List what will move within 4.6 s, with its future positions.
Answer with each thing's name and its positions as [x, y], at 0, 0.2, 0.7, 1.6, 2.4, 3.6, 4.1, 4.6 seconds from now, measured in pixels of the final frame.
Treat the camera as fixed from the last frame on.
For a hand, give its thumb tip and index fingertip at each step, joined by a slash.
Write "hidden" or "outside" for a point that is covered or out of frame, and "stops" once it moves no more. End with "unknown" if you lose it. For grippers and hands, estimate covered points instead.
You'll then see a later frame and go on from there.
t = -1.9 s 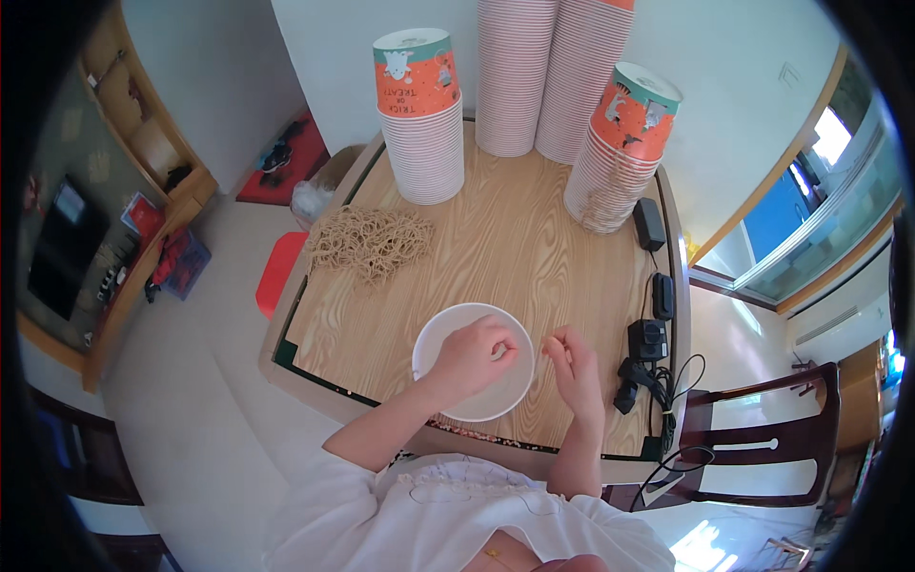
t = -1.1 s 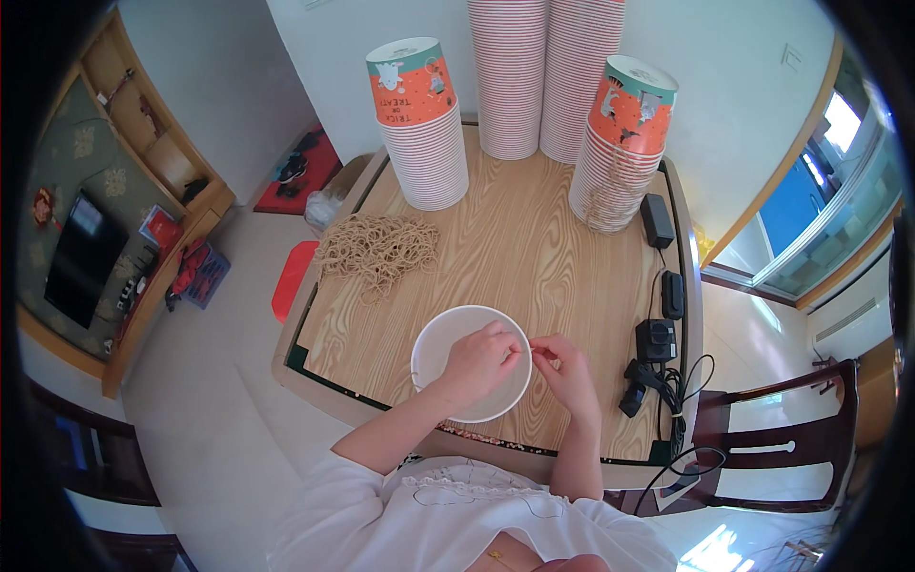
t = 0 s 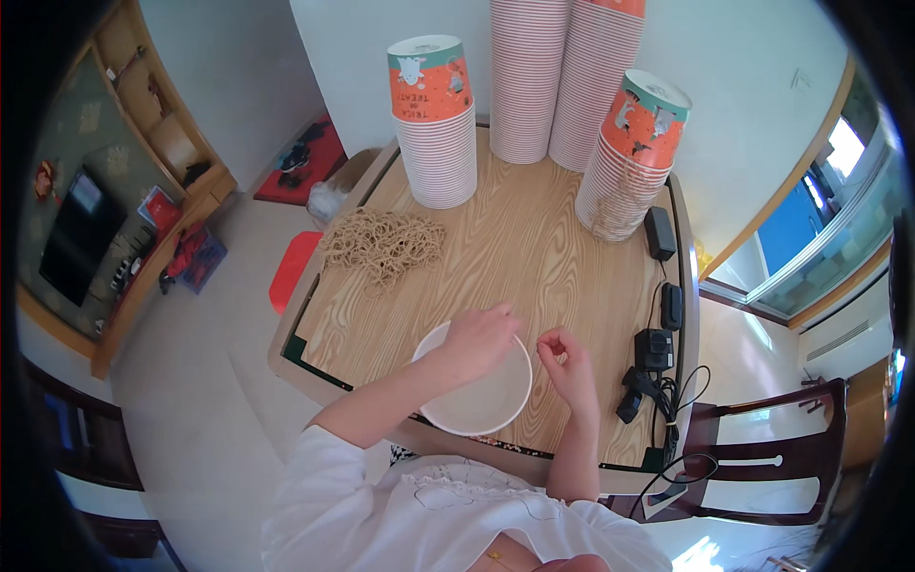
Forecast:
orange Halloween paper bucket: [473, 382] [496, 415] [505, 429] stops
piece of jute twine: [466, 389] [473, 406] [478, 421] [478, 433] [478, 431] stops
left hand: [507, 343]/[511, 332] [504, 355]/[501, 345] [519, 370]/[520, 367] [514, 357]/[519, 355] [515, 355]/[517, 355] [513, 371]/[518, 366] stops
right hand: [542, 347]/[544, 345] [539, 345]/[541, 341] [537, 357]/[537, 353] [507, 342]/[506, 337] [512, 343]/[511, 341] [522, 352]/[520, 350] [525, 350]/[523, 348] [524, 364]/[520, 360]

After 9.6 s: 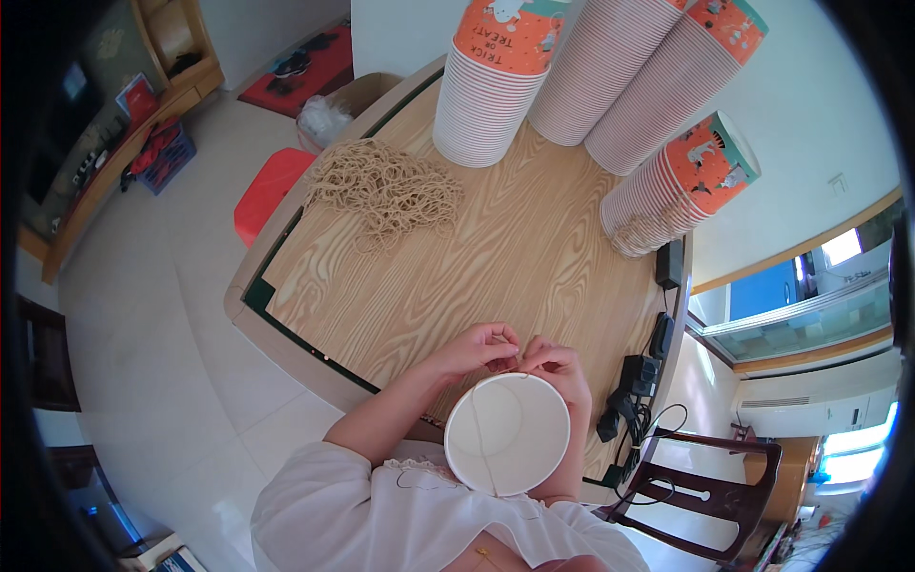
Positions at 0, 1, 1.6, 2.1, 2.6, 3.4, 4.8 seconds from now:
piece of jute twine: [479, 422] [489, 415] [494, 415] [499, 414] [497, 415] [502, 415] [515, 411]
right hand: [522, 375]/[520, 368] [524, 375]/[524, 367] [524, 374]/[524, 368] [518, 367]/[522, 361] [522, 367]/[528, 359] [525, 368]/[529, 361] [526, 351]/[529, 347]

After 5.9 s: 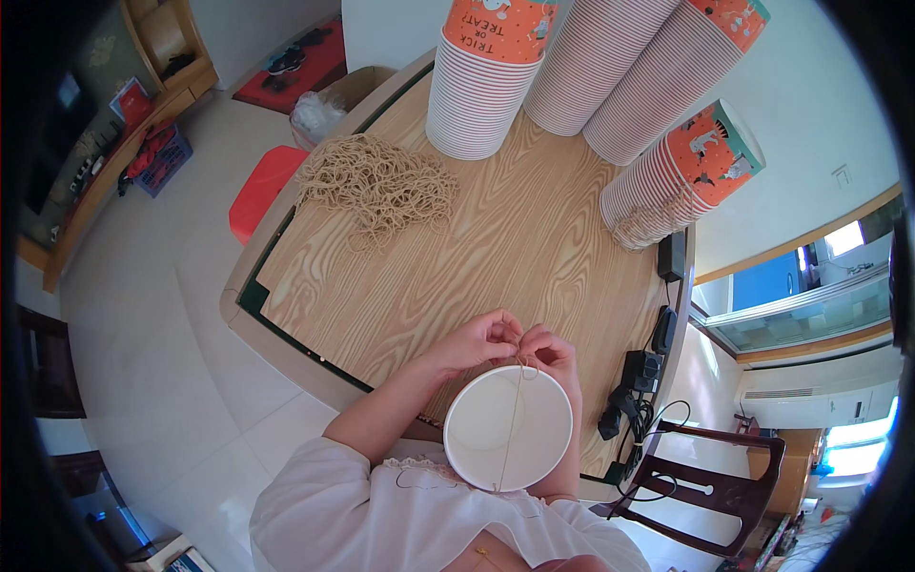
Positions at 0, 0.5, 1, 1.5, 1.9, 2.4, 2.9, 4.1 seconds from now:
piece of jute twine: [515, 409] [512, 409] [499, 409] [492, 410] [491, 410] [503, 409] [507, 411] hidden
left hand: [513, 354]/[518, 338] [509, 346]/[512, 331] [493, 347]/[500, 335] [506, 357]/[511, 355] [514, 357]/[518, 352] [511, 359]/[513, 357] [506, 354]/[506, 351] [487, 381]/[491, 355]
right hand: [520, 361]/[525, 355] [520, 364]/[524, 355] [523, 373]/[523, 366] [519, 364]/[521, 357] [524, 358]/[525, 352] [519, 365]/[523, 355] [522, 374]/[523, 367] [583, 408]/[613, 360]

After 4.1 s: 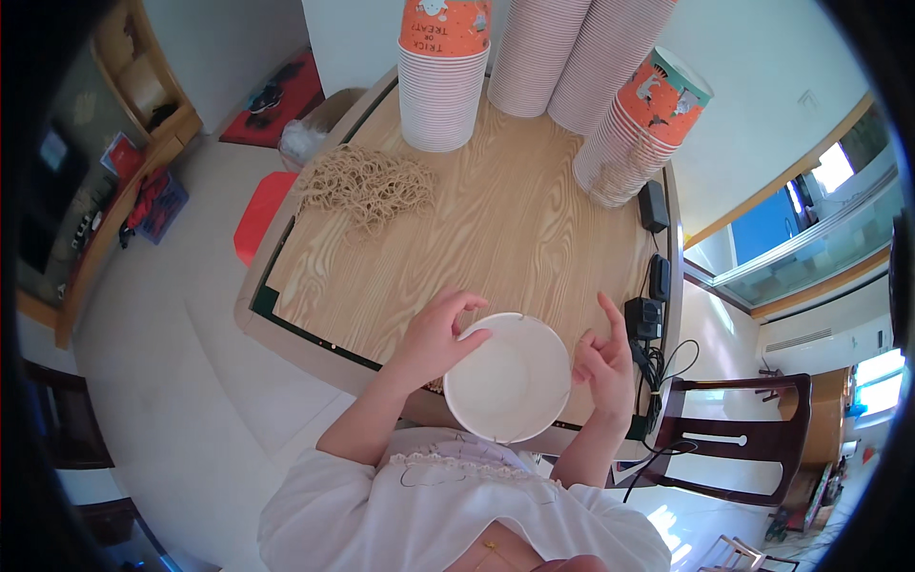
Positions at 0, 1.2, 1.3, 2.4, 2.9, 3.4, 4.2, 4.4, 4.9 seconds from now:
orange Halloween paper bucket: [506, 378] [507, 333] [504, 327] [531, 275] [682, 68] [687, 65] [661, 95] stops
piece of jute twine: hidden hidden hidden [518, 274] [615, 161] [680, 78] [653, 110] hidden hidden
left hand: [483, 333]/[483, 309] [468, 302]/[473, 277] [464, 297]/[468, 274] [503, 308]/[480, 244] [637, 105]/[626, 23] [660, 76]/[655, 21] [626, 113]/[626, 75] [569, 101]/[571, 80] [400, 44]/[395, 48]
right hand: [580, 348]/[602, 299] [550, 302]/[543, 287] [552, 294]/[545, 280] [584, 275]/[580, 251] [717, 122]/[733, 100] [712, 96]/[727, 80] [686, 137]/[710, 124] [682, 112]/[693, 96] [501, 58]/[499, 56]

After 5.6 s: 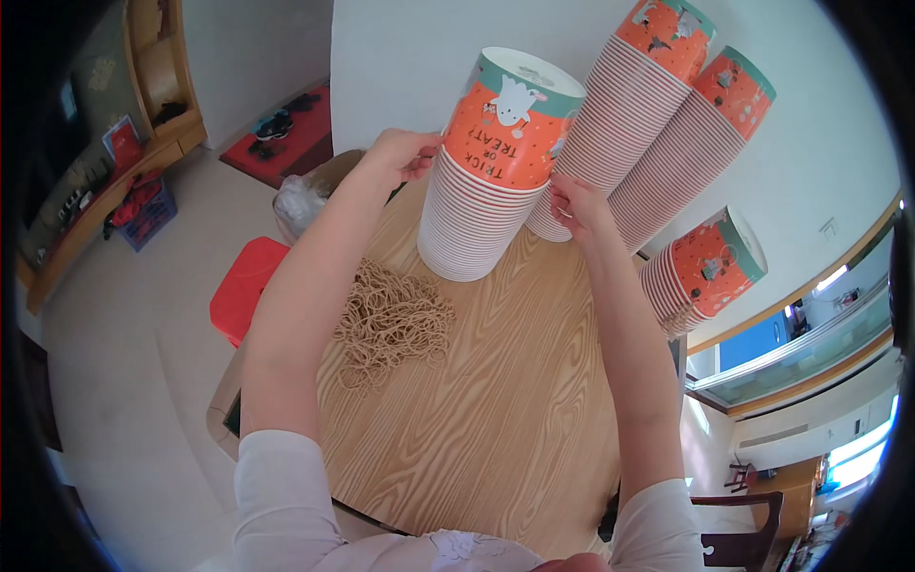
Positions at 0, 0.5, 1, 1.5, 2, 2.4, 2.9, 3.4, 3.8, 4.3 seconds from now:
orange Halloween paper bucket: [512, 119] [535, 78] [604, 69] [547, 521] [527, 547] [518, 546] [516, 536] [519, 547] [524, 555] [524, 555]
orange Halloween paper bucket: hidden [505, 146] [501, 117] [519, 161] stops
piece of jute twine: hidden hidden hidden hidden hidden hidden [437, 345] [433, 442] outside [547, 551]
left hand: [441, 138]/[435, 146] [453, 87]/[451, 92] [486, 37]/[485, 42] [462, 454]/[484, 442] [462, 472]/[479, 468] [411, 428]/[410, 420] [451, 378]/[449, 370] [429, 484]/[425, 482] outside [532, 563]/[532, 556]
right hand: [551, 177]/[554, 182] [575, 137]/[570, 141] [640, 106]/[629, 98] [591, 471]/[593, 483] [555, 465]/[561, 463] [543, 460]/[545, 460] [538, 451]/[539, 451] [540, 442]/[537, 444] [570, 444]/[568, 443] [582, 539]/[568, 530]

